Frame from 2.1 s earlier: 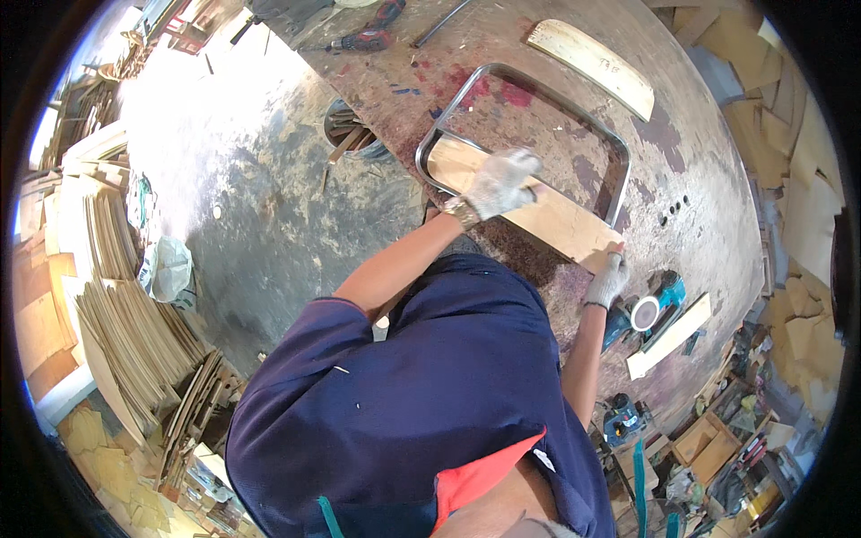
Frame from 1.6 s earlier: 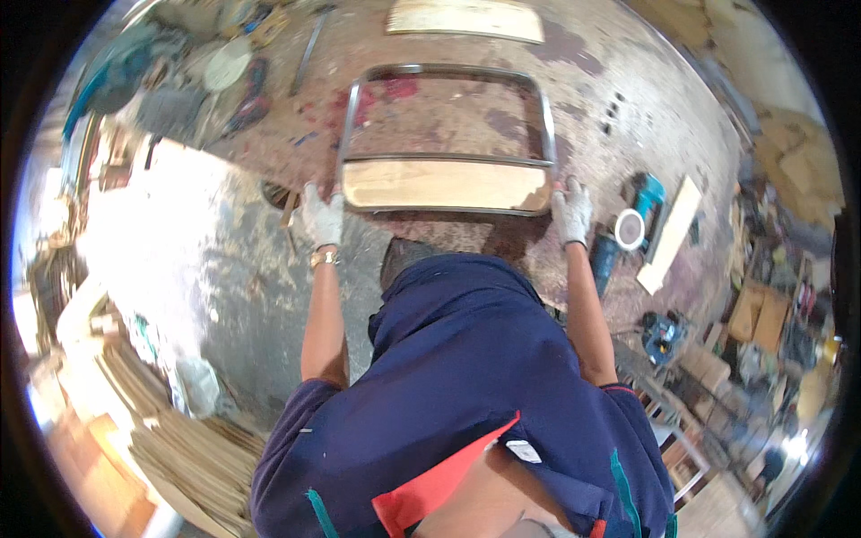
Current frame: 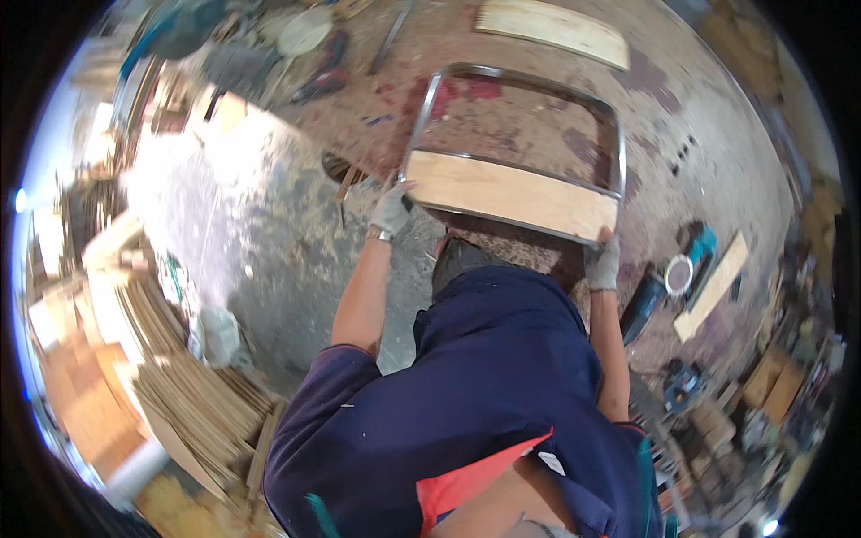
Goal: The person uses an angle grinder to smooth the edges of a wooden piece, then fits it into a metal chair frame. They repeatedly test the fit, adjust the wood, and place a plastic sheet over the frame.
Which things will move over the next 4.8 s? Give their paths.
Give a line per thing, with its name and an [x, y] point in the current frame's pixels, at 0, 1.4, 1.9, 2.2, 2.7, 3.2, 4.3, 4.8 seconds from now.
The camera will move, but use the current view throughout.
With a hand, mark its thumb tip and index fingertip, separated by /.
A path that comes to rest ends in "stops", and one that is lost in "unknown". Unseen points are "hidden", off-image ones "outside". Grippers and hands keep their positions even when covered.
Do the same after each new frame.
smaller metal chair frame: [517, 152] [493, 153] [494, 152] [495, 153] [497, 153] [510, 152] [532, 164] [541, 165]
left hand: [413, 192]/[408, 172] [431, 185]/[424, 165] [437, 187]/[433, 169] [438, 190]/[440, 172] [446, 189]/[442, 171] [433, 193]/[433, 173] [386, 171]/[387, 164] [399, 181]/[399, 169]
right hand: [605, 227]/[599, 216] [625, 231]/[618, 228] [632, 231]/[620, 227] [629, 235]/[622, 226] [630, 236]/[622, 225] [620, 238]/[611, 229] [586, 230]/[589, 226] [593, 238]/[594, 220]

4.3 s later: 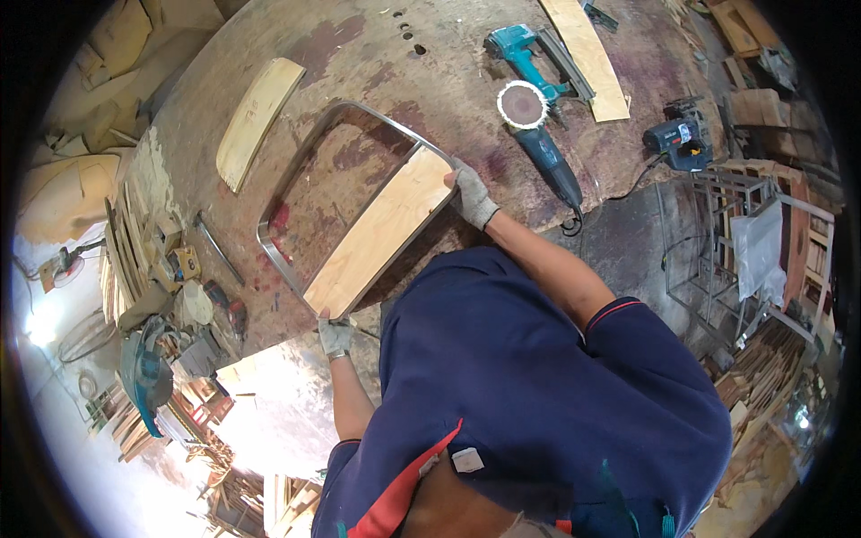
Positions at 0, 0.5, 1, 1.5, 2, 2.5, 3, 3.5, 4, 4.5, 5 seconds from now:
rounded wooden slat marked Bx 47B: [381, 231] [388, 231] [403, 223] [402, 221] [401, 220] [397, 226] [399, 221] [375, 241] [367, 225] [385, 121] [346, 113]
smaller metal chair frame: [357, 204] [363, 198] [377, 185] [379, 181] [379, 182] [373, 184] [376, 181] [357, 194] [346, 197] stops
left hand: [324, 307]/[323, 300] [335, 305]/[330, 295] [354, 288]/[347, 275] [356, 285]/[353, 270] [354, 287]/[347, 272] [353, 285]/[348, 270] [351, 284]/[345, 270] [312, 301]/[310, 294] [309, 361]/[241, 297] [294, 152]/[230, 97] [235, 81]/[222, 62]
right hand: [446, 174]/[444, 169] [456, 173]/[444, 158] [484, 149]/[473, 138] [486, 140]/[483, 136] [493, 133]/[498, 137] [474, 144]/[469, 140] [480, 132]/[476, 131] [470, 147]/[450, 147] [455, 147]/[438, 150] [448, 156]/[437, 162] [437, 160]/[429, 168]

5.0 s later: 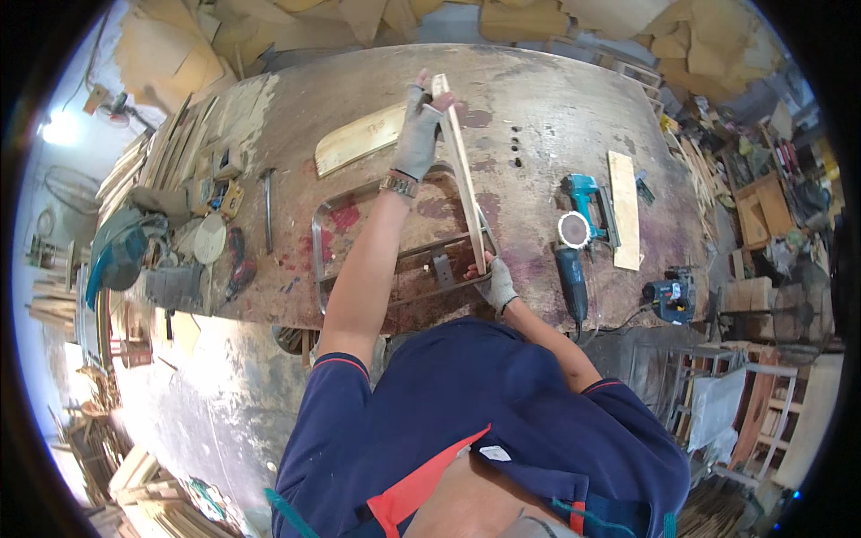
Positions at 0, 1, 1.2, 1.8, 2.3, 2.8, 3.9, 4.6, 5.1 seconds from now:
rounded wooden slat marked Bx 47B: [463, 172] [422, 259] [423, 268] [406, 282] [407, 281] [406, 282] [422, 278] [429, 277] [419, 284]
left hand: [449, 94]/[433, 75] [524, 249]/[509, 192] [488, 256]/[465, 213] [331, 309]/[314, 305] [320, 311]/[322, 306] [319, 316]/[322, 309] [349, 305]/[344, 297] [357, 304]/[351, 295] [347, 311]/[344, 304]
right hand: [488, 250]/[477, 254] [507, 245]/[504, 236] [506, 250]/[499, 250] [491, 264]/[506, 260] [484, 265]/[480, 258] [484, 264]/[478, 259] [516, 248]/[507, 248] [522, 247]/[514, 249] [515, 260]/[509, 260]

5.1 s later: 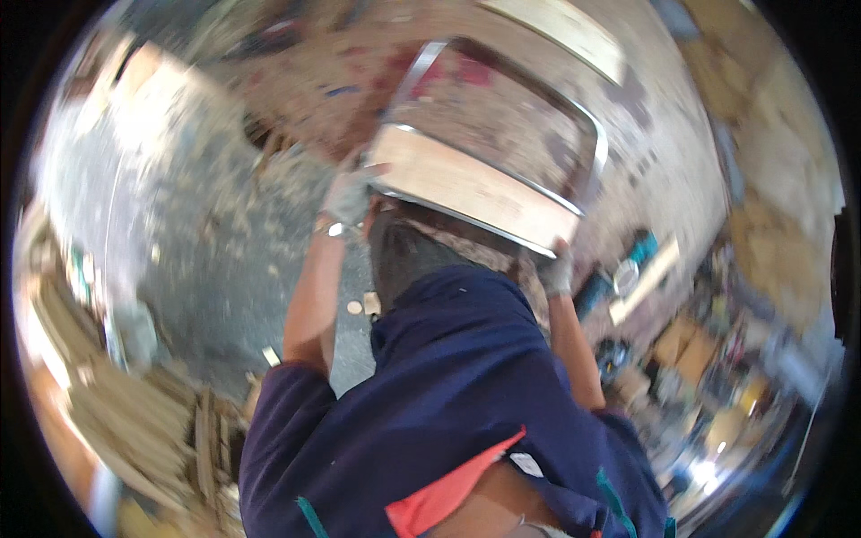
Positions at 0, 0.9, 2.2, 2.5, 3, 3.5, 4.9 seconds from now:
rounded wooden slat marked Bx 47B: [471, 188] [469, 191] outside outside stops
smaller metal chair frame: [487, 144] [501, 154] [494, 146] [506, 163] [540, 316] [510, 405] [677, 287]
left hand: [386, 167]/[376, 148] [342, 142]/[345, 133] outside [469, 132]/[473, 100] [476, 277]/[483, 270] [474, 384]/[490, 385] [664, 273]/[661, 263]
right hand: [558, 239]/[548, 229] [555, 234]/[540, 217] [539, 229]/[535, 224] [538, 229]/[535, 226] [504, 363]/[507, 361] [444, 425]/[451, 424] [420, 411]/[409, 409]

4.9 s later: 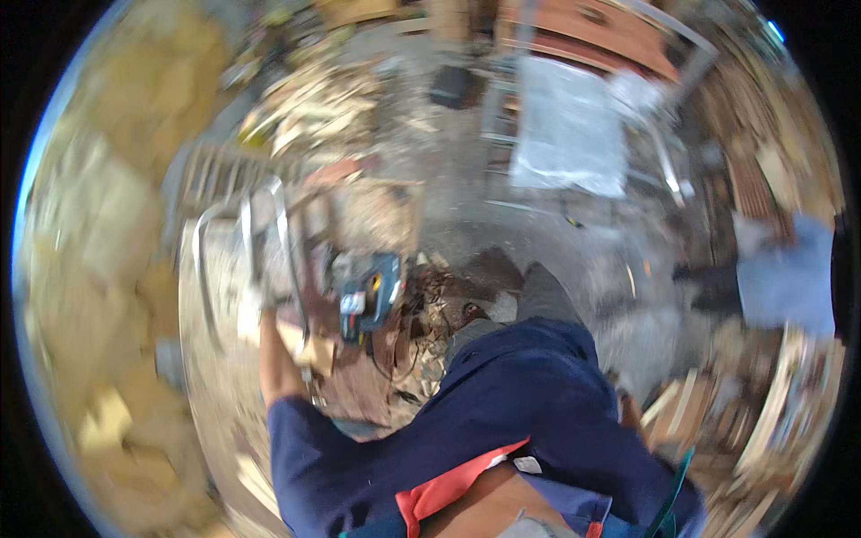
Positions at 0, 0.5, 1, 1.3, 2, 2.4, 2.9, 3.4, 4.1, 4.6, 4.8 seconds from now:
smaller metal chair frame: [252, 262] [265, 297] stops
larger metal chair frame: [568, 128] [568, 128] [564, 124] [555, 136] [526, 112] [480, 95] [362, 201] [378, 269] [417, 431] [416, 517] [398, 507]
clear plastic cover bag: [568, 128] [568, 128] [567, 125] [560, 133] [540, 104] [501, 77] [593, 90] [569, 112] [601, 108] [593, 120] [589, 125]
left hand: [265, 269]/[266, 273] [262, 303]/[252, 303] [423, 166]/[415, 153] [501, 131]/[495, 139] [485, 127]/[480, 127] [449, 141]/[450, 151] [411, 237]/[368, 264] [437, 311]/[424, 320] [481, 460]/[483, 471] [464, 525]/[469, 524] [439, 514]/[445, 512]
right hand: [602, 368]/[607, 372] [634, 271]/[640, 274] [606, 147]/[614, 143] [605, 142]/[607, 145] [593, 125]/[587, 135] [560, 89]/[564, 97] [612, 74]/[609, 72] [558, 105]/[561, 107] [539, 126]/[539, 116] [449, 453]/[447, 447] [424, 461]/[410, 457]

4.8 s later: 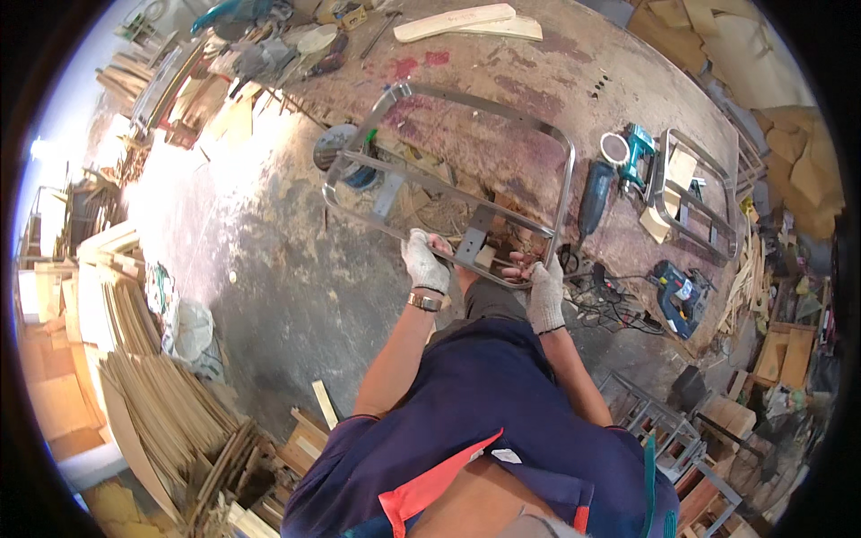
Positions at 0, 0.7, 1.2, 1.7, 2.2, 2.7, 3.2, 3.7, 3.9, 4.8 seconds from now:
rounded wooden slat marked Bx 47B: [453, 20] [453, 20] [453, 20] [451, 16] [449, 41] [481, 120] [517, 75] [472, 149] [460, 138] [459, 134]
larger metal chair frame: [453, 182] [469, 131] [480, 131] [475, 115] [468, 105] [468, 105] [468, 105] [468, 105] [468, 105] [475, 117]
left hand: [419, 228]/[425, 239] [445, 160]/[448, 172] [407, 69]/[398, 63] [414, 45]/[413, 37] [370, 38]/[376, 44] [373, 58]/[414, 65] [485, 77]/[492, 67] [468, 118]/[470, 107] [408, 106]/[403, 94] [372, 119]/[375, 121]
right hand: [527, 262]/[531, 245] [528, 193]/[532, 184] [551, 188]/[556, 196] [532, 176]/[542, 180] [581, 105]/[586, 110] [581, 161]/[565, 165] [614, 152]/[611, 139] [569, 184]/[555, 188] [546, 176]/[541, 188] [535, 184]/[542, 181]

